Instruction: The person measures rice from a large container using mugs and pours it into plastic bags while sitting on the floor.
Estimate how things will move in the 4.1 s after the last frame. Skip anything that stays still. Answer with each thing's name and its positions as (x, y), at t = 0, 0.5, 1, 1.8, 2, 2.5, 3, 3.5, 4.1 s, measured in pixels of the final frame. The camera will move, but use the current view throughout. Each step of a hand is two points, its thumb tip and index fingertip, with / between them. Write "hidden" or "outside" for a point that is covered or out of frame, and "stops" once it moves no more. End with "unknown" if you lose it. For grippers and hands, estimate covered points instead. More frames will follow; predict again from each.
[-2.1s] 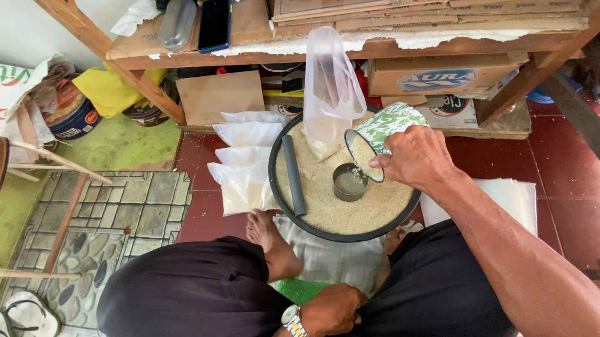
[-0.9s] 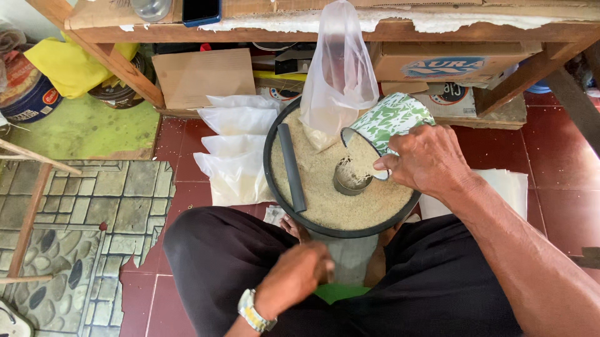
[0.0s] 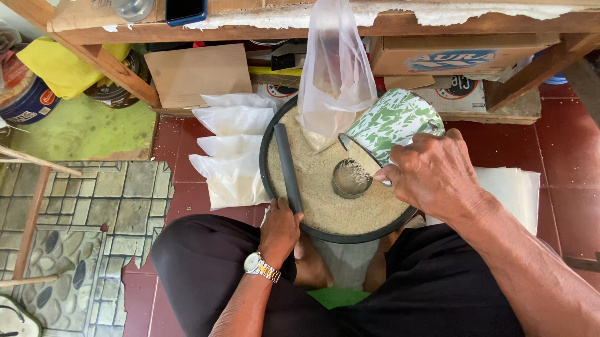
green and white patterned enamel mug: (392, 131) (398, 125) (397, 124) (404, 122) (400, 125) (389, 132) (399, 124) (386, 128) (395, 128)
right hand: (384, 168)/(403, 165) (387, 166)/(404, 162) (391, 169)/(404, 164) (391, 168)/(411, 166) (392, 172)/(409, 170) (388, 183)/(404, 179) (392, 172)/(408, 172) (387, 178)/(401, 177) (396, 180)/(405, 179)

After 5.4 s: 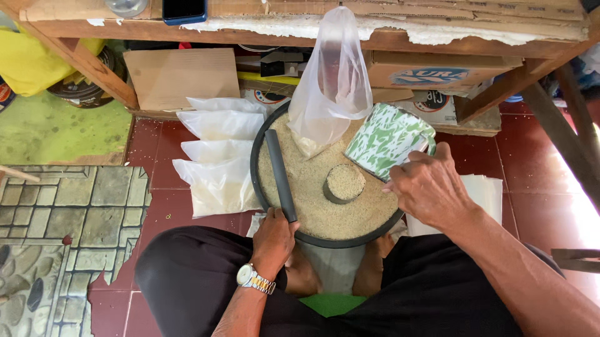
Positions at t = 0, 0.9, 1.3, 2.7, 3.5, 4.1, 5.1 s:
green and white patterned enamel mug: (389, 141) (382, 112) (380, 121) stops
gray plastic leveling pipe: (280, 175) (280, 175) (281, 169) (342, 192) (372, 184) (292, 189) (306, 190)
left hand: (298, 223)/(277, 212) (286, 214)/(278, 211) (296, 194)/(281, 192) (323, 196)/(319, 182) (329, 192)/(318, 183) (294, 187)/(282, 183) (320, 92)/(291, 99)
right hand: (398, 181)/(405, 180) (397, 119)/(406, 138) (392, 132)/(390, 144) (357, 213)/(360, 199) (378, 203)/(382, 189) (310, 225)/(308, 205) (327, 189)/(356, 162)

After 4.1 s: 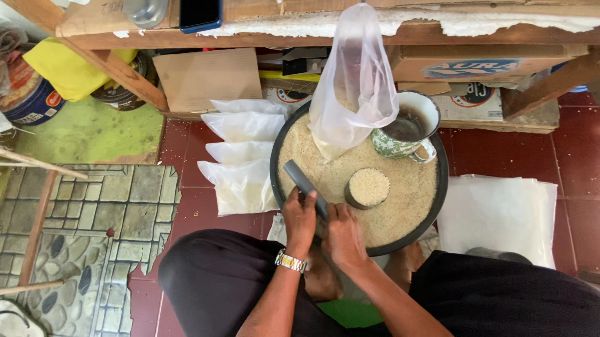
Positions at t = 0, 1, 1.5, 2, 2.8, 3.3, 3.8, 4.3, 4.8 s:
dark metal measuring cup: (367, 189) (366, 186) (431, 154) (432, 143) (485, 141) (481, 134) (486, 130) (511, 130) (504, 119)
gray plastic leveling pipe: (312, 196) (321, 206) stops
open translucent plastic bag with rice: (352, 87) (352, 90) (354, 86) (356, 84) (356, 84) (346, 95) (355, 83) (348, 121) (439, 74)
left hand: (314, 193)/(303, 188) (338, 101)/(309, 107) (329, 95)/(310, 86) (391, 115)/(421, 115) (345, 167)/(329, 175) (342, 150)/(336, 140) (331, 163)/(329, 150) (343, 195)/(343, 188) (369, 171)/(365, 140)
right hand: (330, 232)/(329, 212) (349, 196)/(381, 169) (401, 174)/(466, 125) (405, 166)/(473, 101) (452, 168)/(540, 107) (449, 160)/(531, 105) (452, 157)/(536, 99) (473, 158)/(570, 97) (469, 147)/(557, 81)

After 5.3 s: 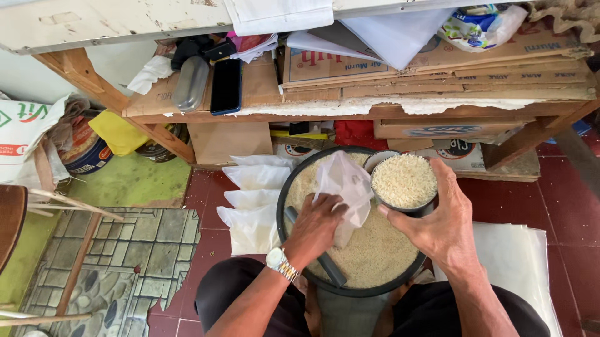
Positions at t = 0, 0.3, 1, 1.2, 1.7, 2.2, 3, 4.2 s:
dark metal measuring cup: (404, 184) (394, 176) (383, 167) (372, 165) (366, 162) (360, 164) (355, 161) (366, 162)
open translucent plastic bag with rice: (342, 194) (341, 191) (335, 185) (332, 188) (326, 181) (329, 181) (324, 186) (326, 187)
left hand: (335, 224)/(343, 212) (340, 201)/(341, 191) (321, 158)/(321, 152) (318, 163)/(322, 154) (318, 157)/(328, 133) (324, 148)/(330, 143) (318, 154)/(323, 148) (322, 158)/(323, 150)
right hand: (384, 210)/(432, 158) (381, 207)/(414, 151) (379, 196)/(398, 146) (372, 190)/(385, 142) (369, 187)/(374, 138) (368, 189)/(365, 141) (371, 187)/(355, 139) (374, 187)/(354, 147)

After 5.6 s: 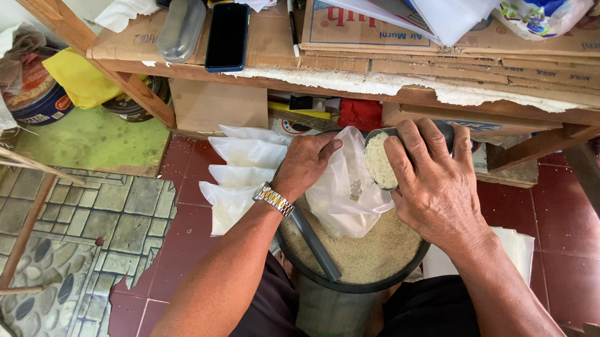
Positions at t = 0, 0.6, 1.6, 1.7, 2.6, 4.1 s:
left hand: (339, 142)/(344, 133) (339, 142)/(342, 140) (341, 142)/(341, 148) (340, 142)/(341, 148) (343, 142)/(344, 149) (348, 140)/(338, 155)
right hand: (403, 181)/(393, 139) (414, 178)/(398, 139) (408, 168)/(389, 140) (410, 170)/(390, 141) (396, 155)/(379, 137) (402, 169)/(382, 144)

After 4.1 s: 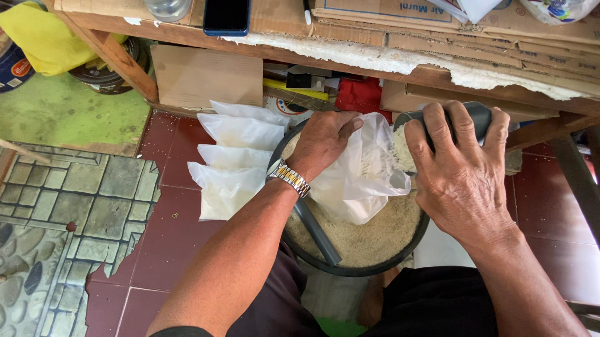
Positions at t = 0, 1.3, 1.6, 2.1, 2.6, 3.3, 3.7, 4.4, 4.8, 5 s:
dark metal measuring cup: (439, 134) (439, 123) (441, 124) (439, 125) (440, 124) (432, 138) (456, 164) (400, 209) (405, 206) (408, 205)
open translucent plastic bag with rice: (360, 171) (358, 175) (358, 174) (359, 176) (360, 176) (351, 183) (361, 178) (359, 176) (353, 175) (353, 179)
left hand: (361, 119)/(348, 135) (362, 122)/(364, 124) (359, 124)/(361, 124) (360, 126)/(363, 126) (361, 125)/(357, 132) (365, 125)/(358, 137) (355, 124)/(354, 132) (344, 115)/(340, 127) (346, 116)/(340, 129) (343, 129)/(350, 122)
right hand: (432, 149)/(416, 121) (436, 139)/(412, 121) (439, 142)/(413, 122) (430, 142)/(409, 123) (435, 148)/(408, 125) (400, 159)/(385, 139) (441, 193)/(488, 149) (412, 224)/(426, 198) (379, 196)/(378, 182) (388, 208)/(373, 202)

